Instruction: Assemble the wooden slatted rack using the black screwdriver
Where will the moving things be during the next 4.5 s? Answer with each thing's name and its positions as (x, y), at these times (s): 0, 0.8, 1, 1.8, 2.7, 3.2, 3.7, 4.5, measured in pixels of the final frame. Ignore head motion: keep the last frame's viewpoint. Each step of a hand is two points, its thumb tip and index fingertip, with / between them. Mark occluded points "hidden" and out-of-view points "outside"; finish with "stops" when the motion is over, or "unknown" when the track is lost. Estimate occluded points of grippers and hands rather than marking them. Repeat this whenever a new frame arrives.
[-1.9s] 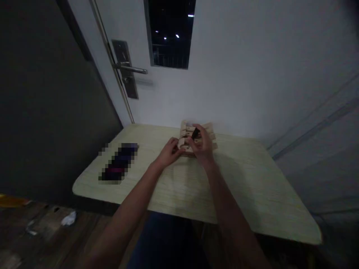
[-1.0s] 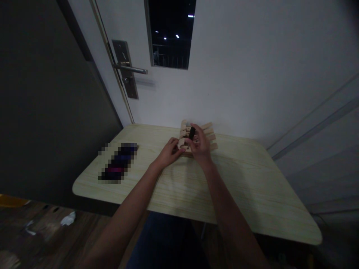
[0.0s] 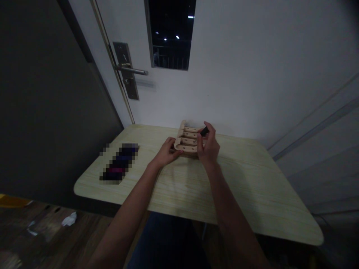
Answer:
left hand: (184, 151)/(182, 144) (183, 151)/(181, 146) (183, 151)/(181, 146) (183, 151)/(181, 145) (179, 151)/(175, 142) (157, 163)/(156, 160) (170, 159)/(171, 159) (193, 142)/(192, 143)
right hand: (199, 135)/(204, 123) (205, 133)/(210, 123) (205, 133)/(210, 123) (204, 134)/(210, 123) (198, 135)/(201, 124) (196, 138)/(200, 127) (196, 140)/(201, 130) (205, 132)/(210, 120)

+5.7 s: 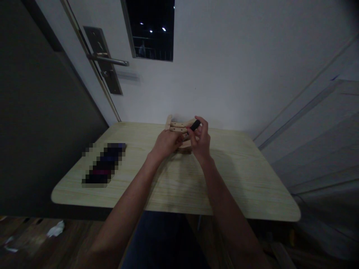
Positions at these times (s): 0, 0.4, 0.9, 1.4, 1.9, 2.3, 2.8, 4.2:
black screwdriver: (195, 126) (193, 125) (191, 125) stops
right hand: (189, 129)/(196, 117) (187, 130)/(191, 117) (185, 130)/(189, 117) (187, 127)/(186, 113) (184, 129)/(183, 118) stops

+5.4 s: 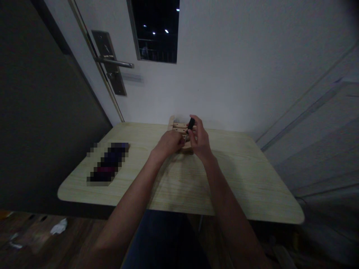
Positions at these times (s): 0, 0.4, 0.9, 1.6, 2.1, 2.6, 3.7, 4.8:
left hand: (182, 143)/(180, 146) (182, 144)/(181, 146) (178, 138)/(178, 136) (177, 146)/(175, 138) stops

